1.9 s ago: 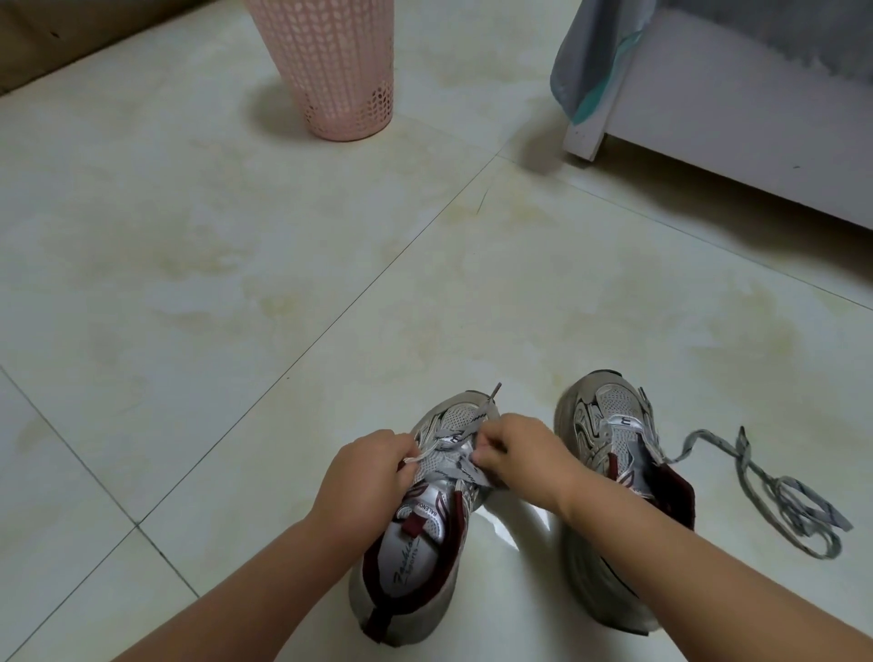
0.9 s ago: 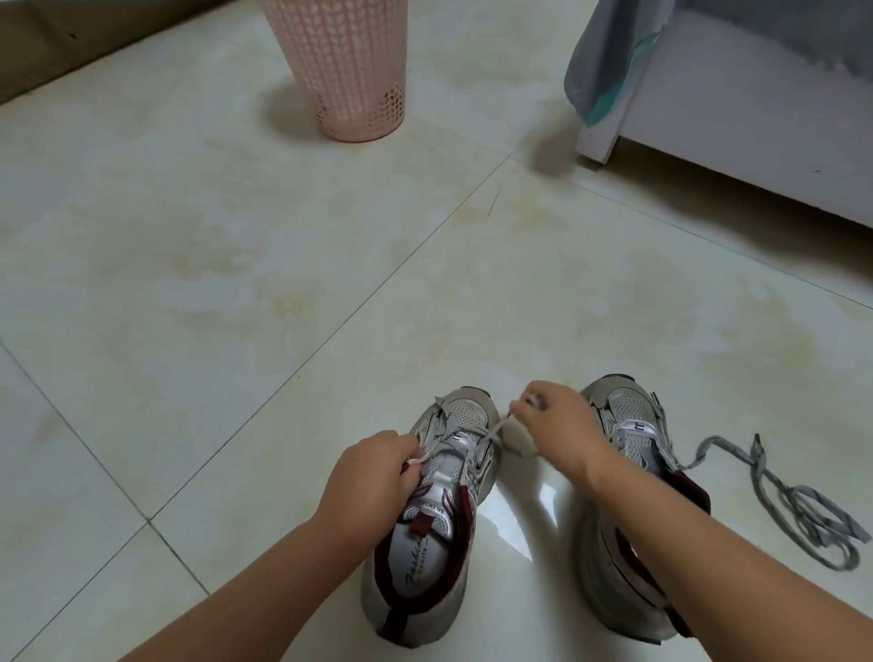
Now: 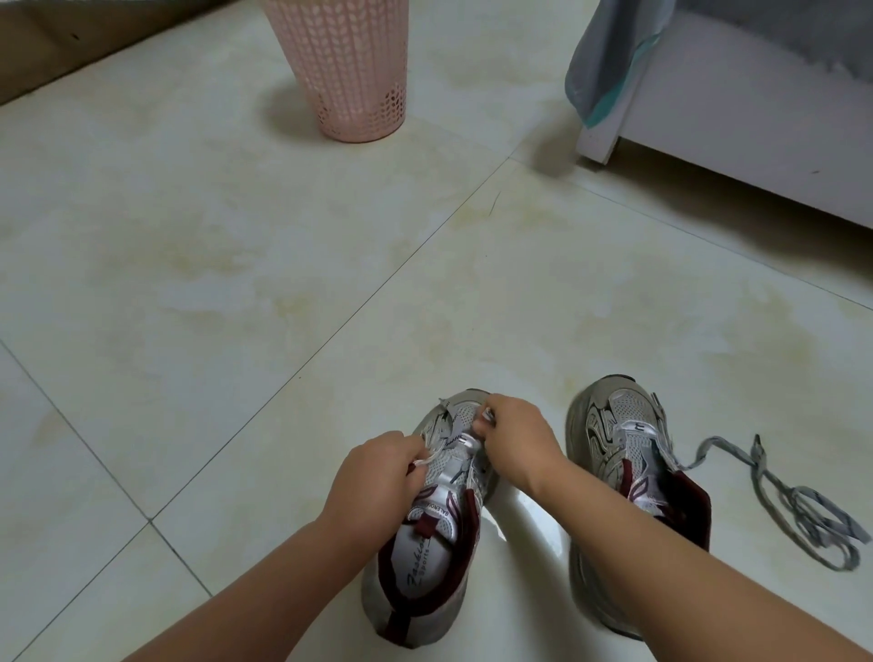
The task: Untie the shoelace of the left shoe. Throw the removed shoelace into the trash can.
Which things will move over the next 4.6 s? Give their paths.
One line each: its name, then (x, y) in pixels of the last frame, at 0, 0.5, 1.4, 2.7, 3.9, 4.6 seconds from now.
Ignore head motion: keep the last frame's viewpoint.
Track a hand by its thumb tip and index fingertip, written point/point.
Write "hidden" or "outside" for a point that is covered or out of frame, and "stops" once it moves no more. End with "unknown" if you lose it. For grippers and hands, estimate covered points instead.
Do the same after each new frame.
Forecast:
gray sneaker with burgundy lining: (431, 517) (436, 523) (435, 530) (468, 460) stops
flat gray shoelace: (461, 434) (528, 418) (512, 420) (552, 433) (667, 454) (691, 383)
flat gray shoelace: (795, 502) (795, 502) (795, 502) (795, 502) (738, 483) (705, 324)
left hand: (427, 446)/(428, 449) (432, 445)/(435, 443) (437, 458)/(442, 452) (585, 458)/(530, 358) (687, 423)/(703, 422) (757, 281)/(787, 323)
right hand: (484, 417)/(476, 431) (585, 378)/(571, 379) (503, 389)/(494, 395) (535, 400)/(531, 419) (807, 535)/(798, 538) (682, 321)/(668, 314)

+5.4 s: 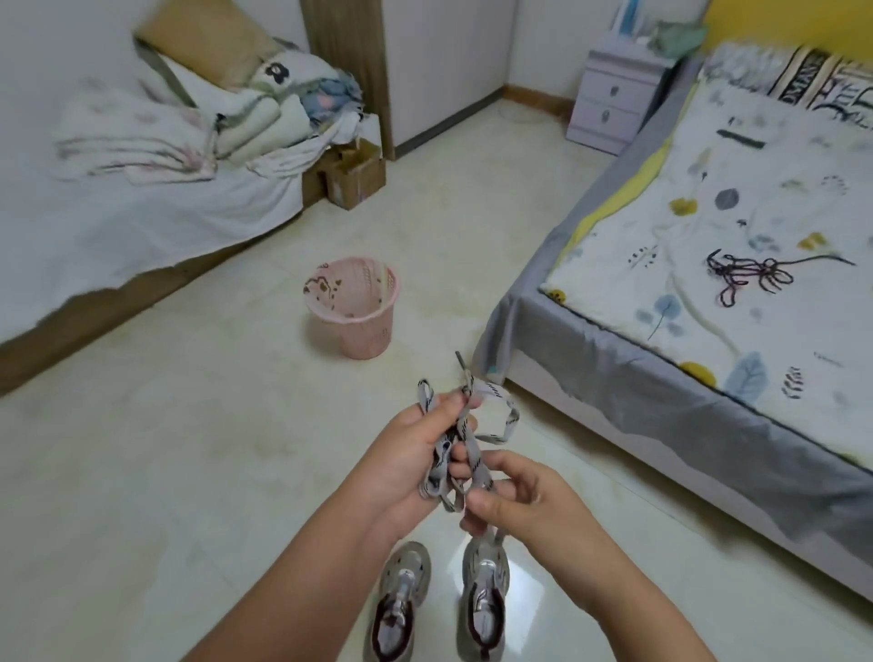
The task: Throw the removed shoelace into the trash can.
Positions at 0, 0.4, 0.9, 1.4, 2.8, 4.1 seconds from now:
flat gray shoelace: (439, 464) (360, 417) (12, 509) outside (116, 99) (305, 195)
flat gray shoelace: (480, 437) (472, 409) outside outside (116, 99) (310, 194)
left hand: (461, 396)/(479, 403) (348, 327)/(350, 338) outside outside (55, 54)/(74, 65) (227, 154)/(232, 146)
right hand: (457, 504)/(451, 472) (546, 420)/(566, 467) outside outside (70, 87)/(49, 62) (318, 212)/(315, 215)

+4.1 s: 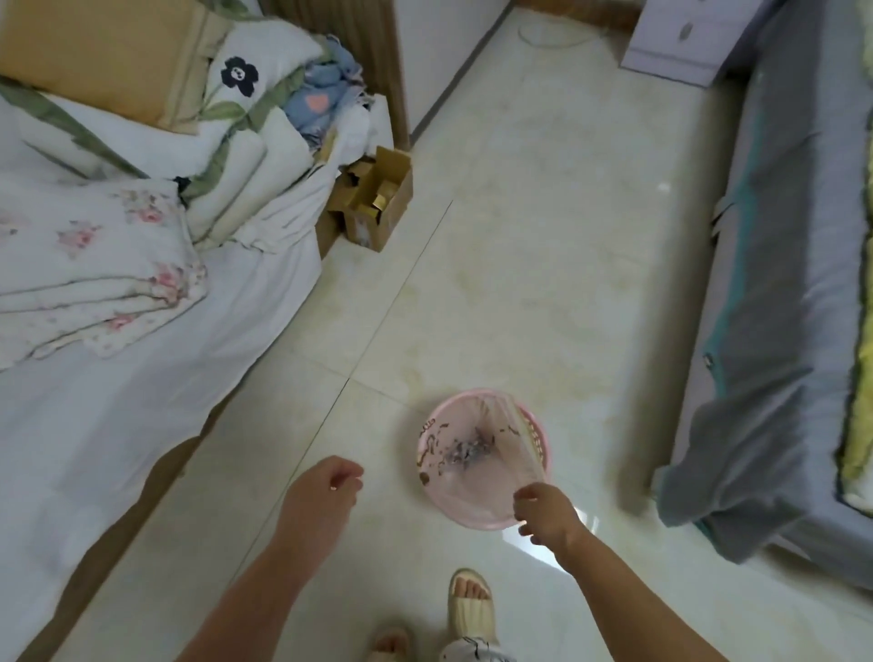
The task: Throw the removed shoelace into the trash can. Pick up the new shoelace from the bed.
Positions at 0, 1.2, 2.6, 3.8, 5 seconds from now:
left hand: (353, 484)/(368, 480) outside outside outside unknown
right hand: (521, 510)/(510, 504) outside outside outside unknown

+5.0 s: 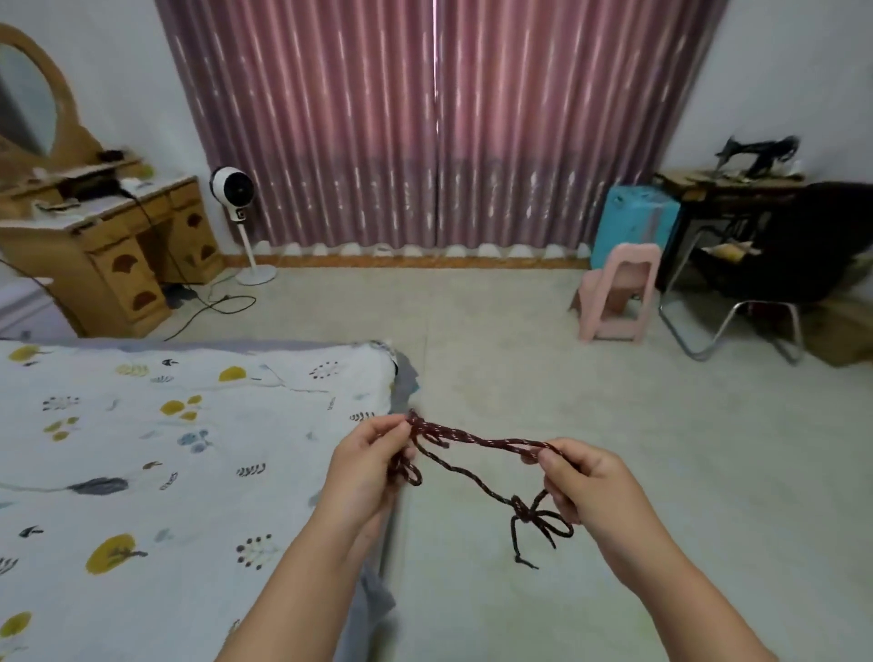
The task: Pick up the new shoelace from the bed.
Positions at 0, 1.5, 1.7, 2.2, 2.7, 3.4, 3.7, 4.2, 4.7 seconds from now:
burgundy speckled shoelace: (434, 440) outside outside outside outside hidden hidden hidden hidden
burgundy speckled shoelace: (518, 498) outside outside outside outside hidden hidden hidden hidden
left hand: (408, 428)/(412, 420) outside outside outside outside unknown
right hand: (538, 454)/(520, 469) outside outside outside outside unknown

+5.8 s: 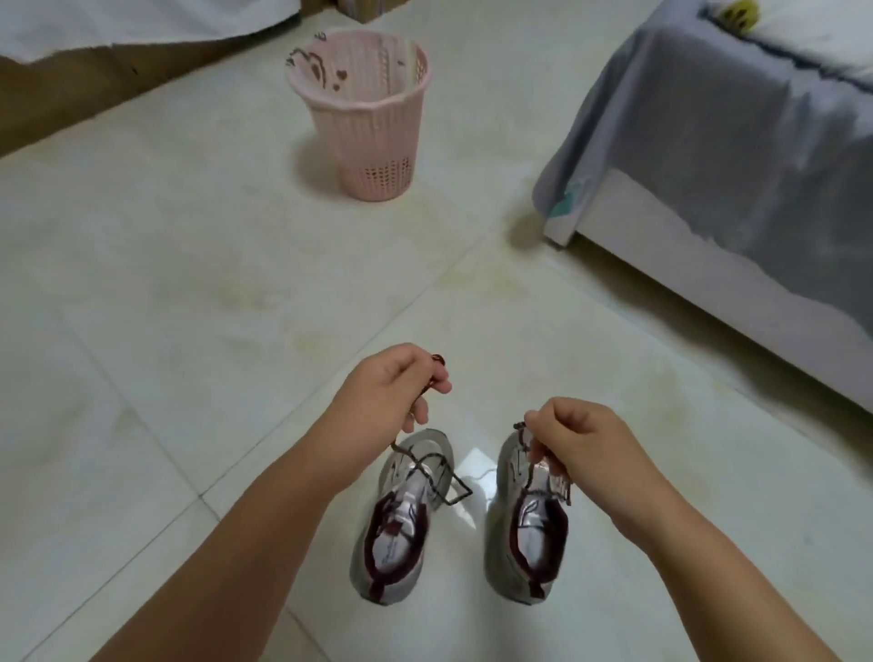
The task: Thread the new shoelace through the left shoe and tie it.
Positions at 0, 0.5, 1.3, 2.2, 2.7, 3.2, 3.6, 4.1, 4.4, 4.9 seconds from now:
burgundy speckled shoelace: (420, 450) (448, 476) (414, 540) (507, 487) (512, 489) (494, 422) (364, 428) (383, 490) (372, 410) (407, 430)
burgundy speckled shoelace: (535, 457) (510, 441) (736, 483) (604, 560) (604, 565) (618, 545) stops
left hand: (427, 356)/(446, 379) (500, 449)/(516, 430) (500, 465)/(511, 475) (549, 382)/(564, 408) (553, 388)/(559, 425) (439, 349)/(459, 397) (188, 343)/(209, 352) (387, 433)/(390, 465) (296, 352)/(311, 373) (352, 393)/(358, 406)
right hand: (524, 411)/(539, 452) (502, 387)/(506, 411) outside (578, 554)/(580, 530) (640, 567)/(654, 582) (522, 487)/(518, 509) (535, 503)/(524, 528) (407, 447)/(409, 453) (458, 487)/(453, 513) (454, 477)/(457, 494)

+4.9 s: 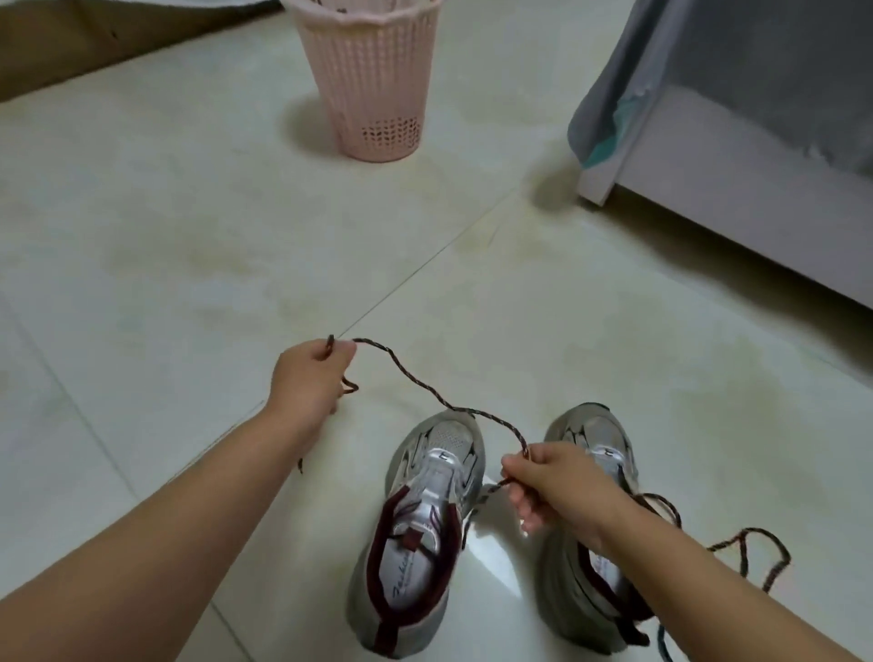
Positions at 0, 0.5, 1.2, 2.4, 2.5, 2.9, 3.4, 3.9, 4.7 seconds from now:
burgundy speckled shoelace: (430, 392) (469, 401) (486, 389) (477, 391) (476, 390) (475, 391) (476, 391) (475, 393) (466, 399)
left hand: (351, 341)/(360, 358) (488, 471)/(492, 482) (483, 413)/(481, 440) (453, 457)/(456, 455) (454, 457)/(456, 456) (450, 450)/(442, 462) (447, 458)/(450, 442) (435, 478)/(445, 485) (459, 479)/(466, 444)
right hand: (500, 461)/(507, 484) (503, 424)/(502, 436) (476, 420)/(475, 434) (468, 464)/(465, 474) (466, 466)/(462, 476) (458, 466)/(465, 470) (448, 465)/(459, 460) (457, 489)/(467, 467) (470, 467)/(447, 457)

